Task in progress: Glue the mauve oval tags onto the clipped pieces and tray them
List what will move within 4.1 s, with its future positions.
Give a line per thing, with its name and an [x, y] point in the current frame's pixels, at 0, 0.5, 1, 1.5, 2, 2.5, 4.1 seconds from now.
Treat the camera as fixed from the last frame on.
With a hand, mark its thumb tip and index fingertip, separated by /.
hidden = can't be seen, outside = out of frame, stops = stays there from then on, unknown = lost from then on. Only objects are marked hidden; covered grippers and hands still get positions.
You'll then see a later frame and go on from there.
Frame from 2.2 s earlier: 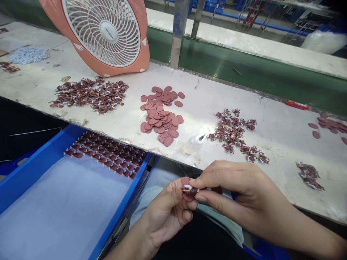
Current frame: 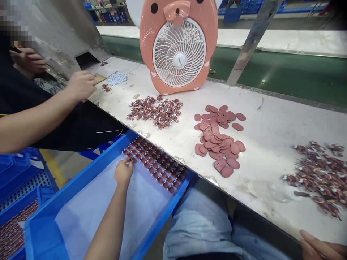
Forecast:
mauve oval tag with clipped piece attached: [128, 161] [129, 161] [133, 160] [139, 160] stops
translucent glue bottle: [274, 191] [274, 191] [274, 191] [271, 193] outside outside hidden
mauve oval tag: hidden hidden hidden hidden [298, 236] outside outside
left hand: [133, 160]/[130, 159] [134, 160]/[130, 158] [134, 154]/[129, 151] [222, 170]/[218, 158] [287, 232]/[274, 227] outside outside/[289, 250]

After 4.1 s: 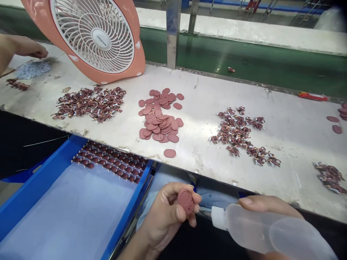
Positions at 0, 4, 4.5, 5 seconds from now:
mauve oval tag: [185, 201] hidden hidden [204, 195]

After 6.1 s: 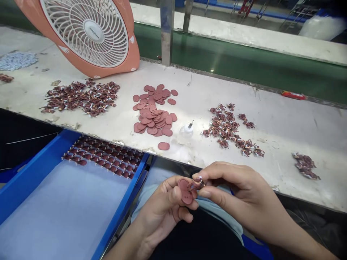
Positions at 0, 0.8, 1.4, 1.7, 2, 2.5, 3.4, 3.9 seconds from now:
mauve oval tag: [185, 191] [185, 188] [186, 192] [188, 195] [184, 186] [181, 184] [176, 184] [173, 184]
brown and white clipped piece: [197, 184] [193, 189] [192, 202] [196, 208] [189, 194] [187, 190] [179, 185] [176, 185]
left hand: [179, 187]/[189, 189] [180, 184]/[187, 189] [183, 197]/[188, 194] [186, 204]/[192, 194] [181, 189]/[186, 194] [177, 183]/[183, 189] [170, 180]/[178, 184] [167, 181]/[176, 183]
right hand: [198, 189]/[193, 183] [200, 194]/[192, 194] [201, 207]/[190, 203] [202, 216]/[187, 205] [195, 196]/[185, 196] [194, 192]/[192, 199] [184, 188]/[176, 188] [181, 189]/[178, 194]

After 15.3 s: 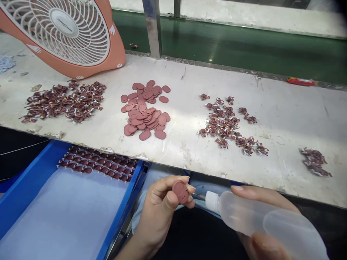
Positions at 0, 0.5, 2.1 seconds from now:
translucent glue bottle: [263, 221] [267, 210] [176, 137]
mauve oval tag: [181, 192] [174, 186] [175, 193]
left hand: [173, 195]/[186, 181] [164, 185]/[176, 175] [171, 192]/[180, 176]
right hand: [258, 236]/[240, 191] [343, 242]/[242, 173] [239, 134]/[227, 128]

